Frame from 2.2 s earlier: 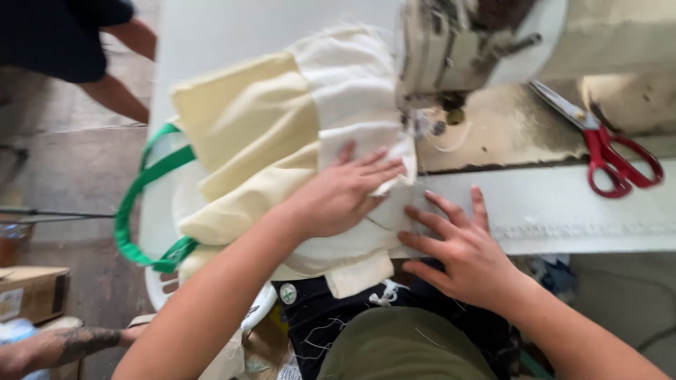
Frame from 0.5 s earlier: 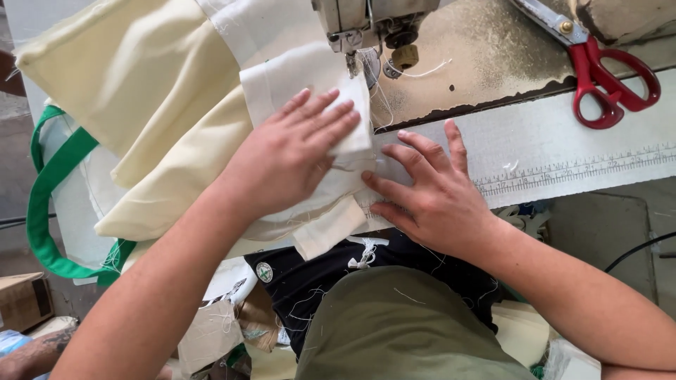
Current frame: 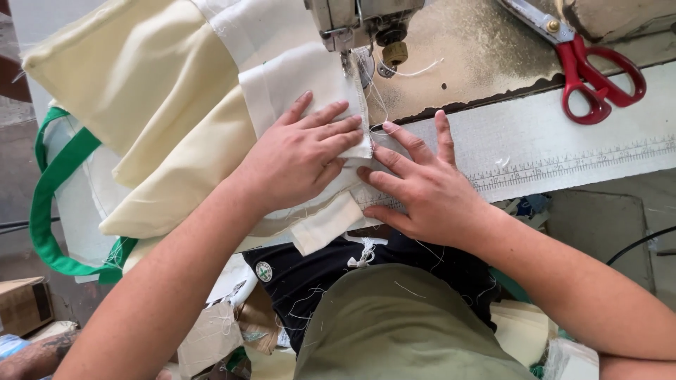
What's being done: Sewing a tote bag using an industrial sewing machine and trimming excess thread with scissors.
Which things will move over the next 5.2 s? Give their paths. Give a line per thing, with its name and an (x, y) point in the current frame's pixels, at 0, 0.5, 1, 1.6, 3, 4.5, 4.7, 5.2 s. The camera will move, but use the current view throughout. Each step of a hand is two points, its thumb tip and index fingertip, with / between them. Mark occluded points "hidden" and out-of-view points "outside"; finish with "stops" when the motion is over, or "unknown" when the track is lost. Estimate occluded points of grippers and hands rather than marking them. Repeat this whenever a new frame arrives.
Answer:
left hand: (342, 159)/(360, 136) (319, 116)/(334, 98) (338, 145)/(358, 130) (328, 147)/(355, 132) (333, 148)/(329, 150) (332, 138)/(346, 120) (335, 139)/(359, 119) (328, 97)/(337, 92)
right hand: (363, 213)/(361, 174) (385, 130)/(410, 74) (366, 196)/(363, 159) (358, 185)/(367, 151) (360, 164)/(363, 172) (362, 174)/(361, 170) stops

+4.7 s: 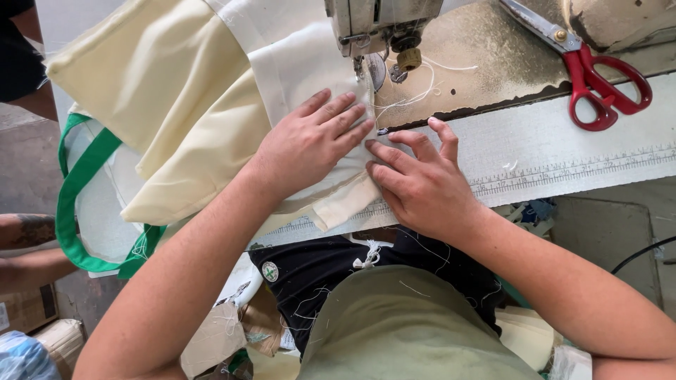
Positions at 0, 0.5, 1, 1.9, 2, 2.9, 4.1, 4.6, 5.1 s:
cream and white tote bag with green handles: (222, 114) (221, 114) (222, 119) (217, 112) (217, 111) (214, 104) (214, 108) (211, 108) (212, 102)
left hand: (348, 141)/(372, 122) (343, 99)/(352, 94) (347, 93)/(351, 87) (355, 138)/(369, 132) (354, 134)/(368, 129) (356, 119)/(360, 117) (370, 129)/(361, 120) (368, 134)/(361, 119) (363, 121)/(360, 100)
right hand: (374, 175)/(374, 172) (376, 174)/(375, 173) (373, 178)/(373, 172) (369, 172)/(373, 172) (370, 171)/(370, 169) (371, 155)/(369, 153) (382, 116)/(371, 110) (374, 130)/(362, 104) (375, 113)/(364, 84)

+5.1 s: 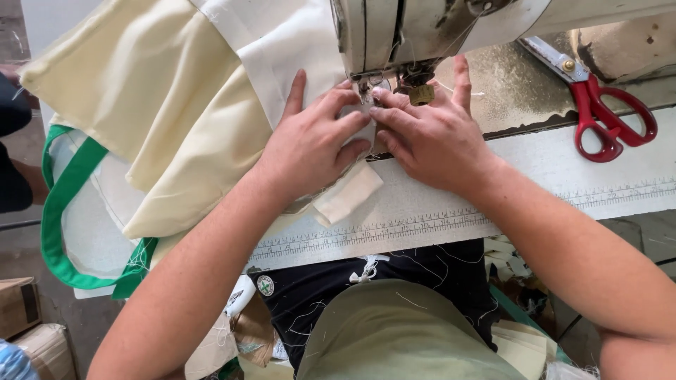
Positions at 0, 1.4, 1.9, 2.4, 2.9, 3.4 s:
left hand: (366, 144)/(363, 122) (365, 138)/(356, 128) (359, 126)/(358, 118) (361, 128)/(352, 124) (363, 119)/(364, 109) (362, 116)/(359, 113)
right hand: (378, 136)/(367, 107) (373, 166)/(369, 147) (369, 162)/(368, 140) (371, 164)/(366, 140) stops

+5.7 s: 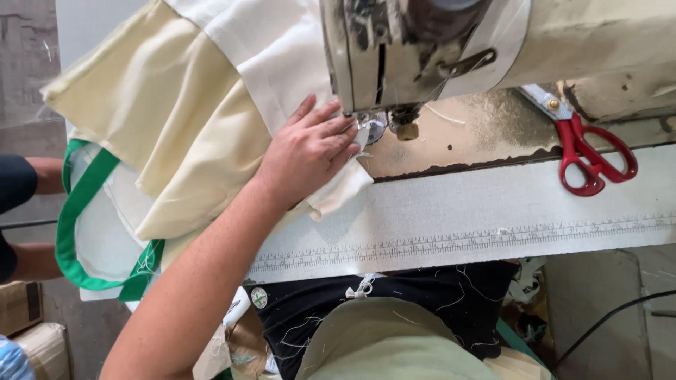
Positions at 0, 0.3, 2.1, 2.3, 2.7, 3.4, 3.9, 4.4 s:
cream and white tote bag with green handles: (217, 132) (215, 135) (229, 136) (231, 140) (230, 141) (231, 139) (237, 143) (230, 140)
red-handled scissors: (569, 129) (569, 129) hidden (566, 131) (563, 135) (468, 242) (407, 195) (417, 194)
left hand: (362, 145)/(362, 132) (359, 144)/(361, 130) (113, 184)/(76, 159) (131, 183)/(82, 162) (103, 194)/(64, 171) (108, 193)/(70, 171) (94, 217)/(86, 224) (46, 203)/(35, 205)

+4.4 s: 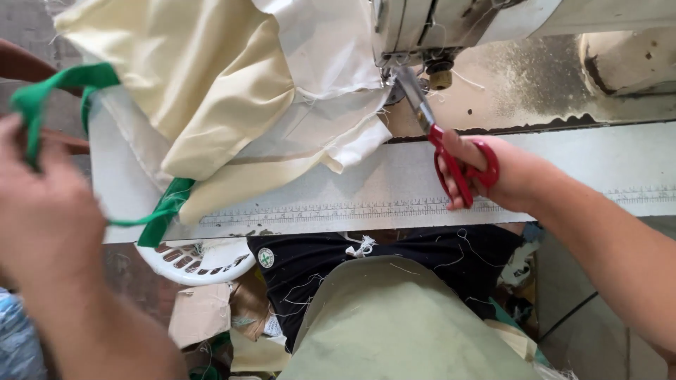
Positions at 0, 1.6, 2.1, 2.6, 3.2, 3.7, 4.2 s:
cream and white tote bag with green handles: (238, 95) (187, 143) (187, 143) (208, 116) (219, 56) (242, 97) (244, 96)
red-handled scissors: (436, 135) hidden outside (180, 97) (518, 82) (463, 80) (478, 83)
left hand: (58, 132)/(46, 133) (276, 335)/(279, 305) (280, 361)/(290, 331) (284, 111)/(285, 96) (375, 98)/(349, 80) (31, 183)/(101, 178) (77, 211)/(68, 208)

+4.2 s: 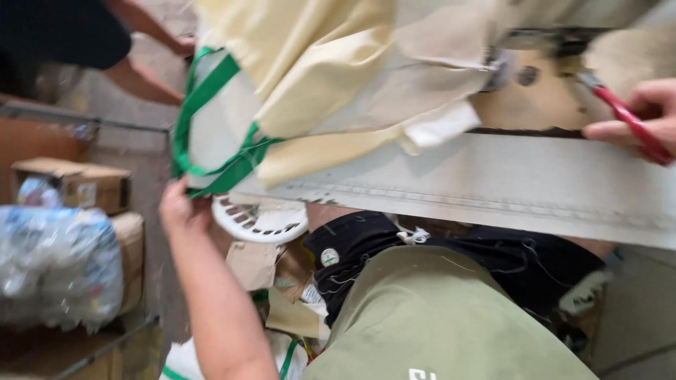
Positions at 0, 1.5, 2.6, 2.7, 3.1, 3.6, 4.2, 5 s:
cream and white tote bag with green handles: (333, 79) (325, 31) (320, 14) (318, 14) (320, 17) (321, 10) (318, 17) (351, 26)
red-handled scissors: (607, 97) (597, 137) (610, 135) (612, 132) (617, 116) (619, 110) (620, 112) outside
left hand: (186, 166)/(178, 162) (455, 53)/(456, 63) (464, 85)/(462, 56) (464, 86)/(462, 54) (466, 86)/(463, 53) (463, 86)/(460, 56) (463, 87)/(459, 55) (326, 69)/(339, 62)
right hand: (584, 130)/(616, 134) (554, 194)/(615, 198) (568, 187)/(642, 190) (570, 190)/(644, 180) (576, 167)/(656, 154) (576, 164)/(646, 150) (578, 163)/(649, 154) unknown

